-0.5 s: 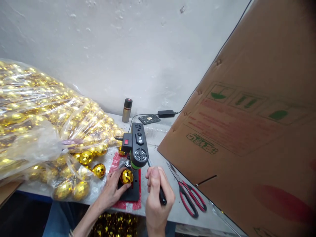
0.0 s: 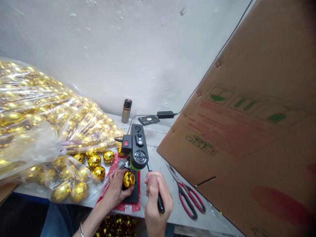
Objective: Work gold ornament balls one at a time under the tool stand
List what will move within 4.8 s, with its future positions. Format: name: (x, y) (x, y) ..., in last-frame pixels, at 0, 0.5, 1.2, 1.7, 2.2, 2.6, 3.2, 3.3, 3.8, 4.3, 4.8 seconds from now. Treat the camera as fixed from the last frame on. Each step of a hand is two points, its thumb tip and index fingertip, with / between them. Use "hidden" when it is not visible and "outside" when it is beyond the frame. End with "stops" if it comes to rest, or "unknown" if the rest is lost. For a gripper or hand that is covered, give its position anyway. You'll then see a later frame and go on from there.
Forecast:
gold faceted ornament ball: (129, 180) (129, 181) (129, 182) (130, 181) (130, 179) (128, 200) hidden hidden hidden hidden hidden
gold faceted ornament ball: (109, 157) (109, 157) (109, 157) (109, 157) (109, 157) (109, 157) (119, 170) (120, 174) (129, 178) (129, 180) (128, 181)
drill press lever with black grip: (157, 191) (151, 198) (151, 199) (151, 199) (144, 195) (157, 189) (156, 191) (157, 188) (157, 191) stops
left hand: (129, 186)/(129, 172) (128, 188)/(129, 175) (129, 188)/(129, 176) (129, 188)/(130, 173) (131, 187)/(131, 172) (125, 184)/(122, 169) (122, 169)/(120, 160) (121, 171)/(121, 164) (130, 184)/(129, 171) (131, 187)/(128, 172) (130, 188)/(128, 174)
right hand: (152, 177)/(143, 188) (149, 190)/(140, 198) (149, 192)/(140, 199) (149, 191)/(141, 198) (142, 193)/(135, 199) (154, 173)/(146, 184) (154, 176)/(143, 186) (154, 172)/(145, 183) (154, 176)/(144, 187) (154, 176)/(145, 189) (155, 177)/(144, 190)

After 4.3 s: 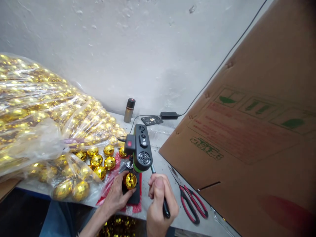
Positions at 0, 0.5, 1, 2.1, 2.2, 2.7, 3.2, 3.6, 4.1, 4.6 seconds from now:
gold faceted ornament ball: (130, 180) (129, 181) (131, 181) (131, 180) (131, 180) (130, 192) hidden hidden hidden hidden
gold faceted ornament ball: (110, 163) (110, 163) (110, 163) (110, 163) (110, 163) (110, 163) (112, 164) (123, 178) (130, 181) (131, 180)
drill press lever with black grip: (161, 196) (161, 196) (154, 201) (154, 202) (147, 200) (160, 194) (157, 199) (163, 192) (161, 195) (156, 200)
left hand: (131, 188)/(129, 173) (131, 188)/(129, 175) (131, 187)/(129, 175) (132, 188)/(130, 176) (132, 188)/(130, 175) (127, 202)/(130, 185) (116, 166)/(114, 159) (125, 181)/(123, 169) (130, 187)/(130, 172) (131, 187)/(131, 172)
right hand: (159, 179)/(148, 192) (159, 180)/(147, 193) (152, 193)/(142, 200) (151, 195)/(142, 201) (147, 195)/(138, 201) (160, 180)/(148, 192) (155, 186)/(145, 198) (160, 175)/(149, 187) (160, 179)/(148, 190) (153, 189)/(145, 200)

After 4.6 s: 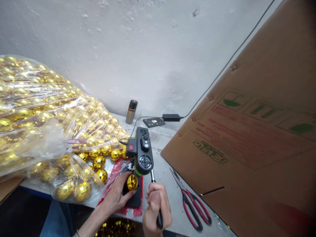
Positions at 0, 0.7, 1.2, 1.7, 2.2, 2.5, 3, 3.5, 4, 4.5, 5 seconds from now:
gold faceted ornament ball: (132, 182) (133, 183) (133, 183) (133, 182) (125, 217) hidden hidden hidden hidden hidden hidden
gold faceted ornament ball: (102, 176) (102, 176) (102, 176) (102, 176) (102, 176) (108, 177) (126, 181) (131, 179) (131, 182) stops
drill press lever with black grip: (157, 203) (155, 205) (155, 203) (155, 201) (158, 200) (157, 201) (160, 199) (160, 199) (162, 197) (158, 202) (155, 204)
left hand: (132, 189)/(132, 173) (132, 191)/(132, 174) (133, 191)/(132, 174) (133, 192)/(133, 173) (104, 173)/(105, 169) (109, 179)/(110, 169) (128, 186)/(126, 171) (132, 185)/(129, 171) (131, 189)/(132, 173) (131, 190)/(131, 174) (132, 191)/(131, 175)
right hand: (154, 192)/(146, 202) (153, 197)/(143, 205) (153, 199)/(144, 207) (153, 191)/(145, 200) (156, 187)/(146, 195) (156, 189)/(146, 196) (157, 185)/(146, 191) (158, 187)/(147, 192) (160, 182)/(148, 190) (156, 191)/(145, 199) (152, 196)/(143, 203)

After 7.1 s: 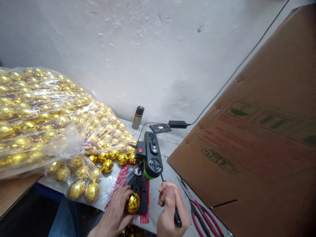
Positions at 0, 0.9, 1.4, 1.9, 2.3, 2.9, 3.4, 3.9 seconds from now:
gold faceted ornament ball: (108, 166) (125, 172) (135, 185) (136, 189) (135, 182) (136, 184) (139, 188) (139, 188)
drill press lever with black grip: (172, 203) (172, 203) (172, 203) (170, 205) (172, 202) (173, 199) (172, 202) (164, 210)
left hand: (134, 216)/(133, 192) (125, 166)/(123, 164) (136, 189)/(132, 174) (136, 196)/(135, 179) (137, 187)/(134, 173) (137, 190)/(136, 175) (139, 193)/(139, 179) (138, 196)/(138, 183)
right hand: (167, 188)/(159, 197) (168, 186)/(158, 196) (168, 187)/(158, 197) (167, 190)/(156, 199) (170, 186)/(159, 198) (170, 182)/(159, 195) (168, 186)/(159, 198) (161, 201)/(151, 208)

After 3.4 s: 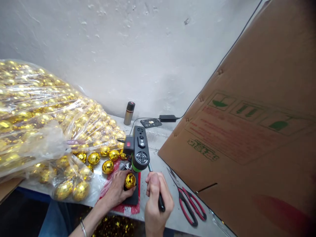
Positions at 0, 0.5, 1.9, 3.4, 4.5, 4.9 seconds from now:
gold faceted ornament ball: (108, 167) (108, 167) (108, 167) (113, 165) (130, 181) (129, 181)
drill press lever with black grip: (157, 191) (151, 199) (151, 199) (155, 194) (152, 198) (151, 200)
left hand: (131, 186)/(131, 173) (131, 189)/(131, 177) (131, 190)/(132, 177) (117, 165)/(115, 158) (130, 188)/(131, 175) (130, 189)/(131, 177)
right hand: (154, 176)/(145, 188) (149, 191)/(140, 199) (150, 193)/(140, 201) (152, 180)/(143, 192) (149, 188)/(141, 196) (148, 193)/(140, 200)

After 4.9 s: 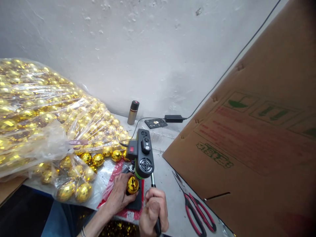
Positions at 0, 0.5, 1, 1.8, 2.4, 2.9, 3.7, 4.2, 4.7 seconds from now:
gold faceted ornament ball: (98, 160) (98, 160) (98, 160) (98, 160) (102, 159) (124, 178) (133, 184) stops
drill press lever with black grip: (156, 209) (156, 210) (155, 205) (164, 199) (158, 203) (163, 202) (162, 205) (157, 209) (156, 209)
left hand: (133, 192)/(134, 179) (134, 192)/(135, 178) (134, 192)/(135, 177) (133, 194)/(133, 176) (108, 159)/(104, 153) (125, 176)/(125, 166) (134, 189)/(134, 176) stops
right hand: (153, 201)/(143, 207) (153, 203)/(143, 208) (154, 199)/(145, 207) (157, 185)/(149, 192) (156, 190)/(146, 199) (160, 184)/(150, 197) (158, 190)/(147, 199) (154, 200)/(144, 209) (154, 201)/(144, 210)

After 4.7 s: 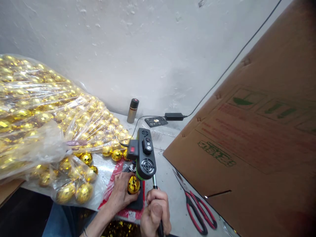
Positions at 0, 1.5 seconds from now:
gold faceted ornament ball: (133, 185) (125, 201)
drill press lever with black grip: (159, 210) (166, 206)
left hand: (135, 190)/(135, 177) (130, 203)/(126, 176)
right hand: (156, 202)/(146, 211) (163, 187)/(152, 199)

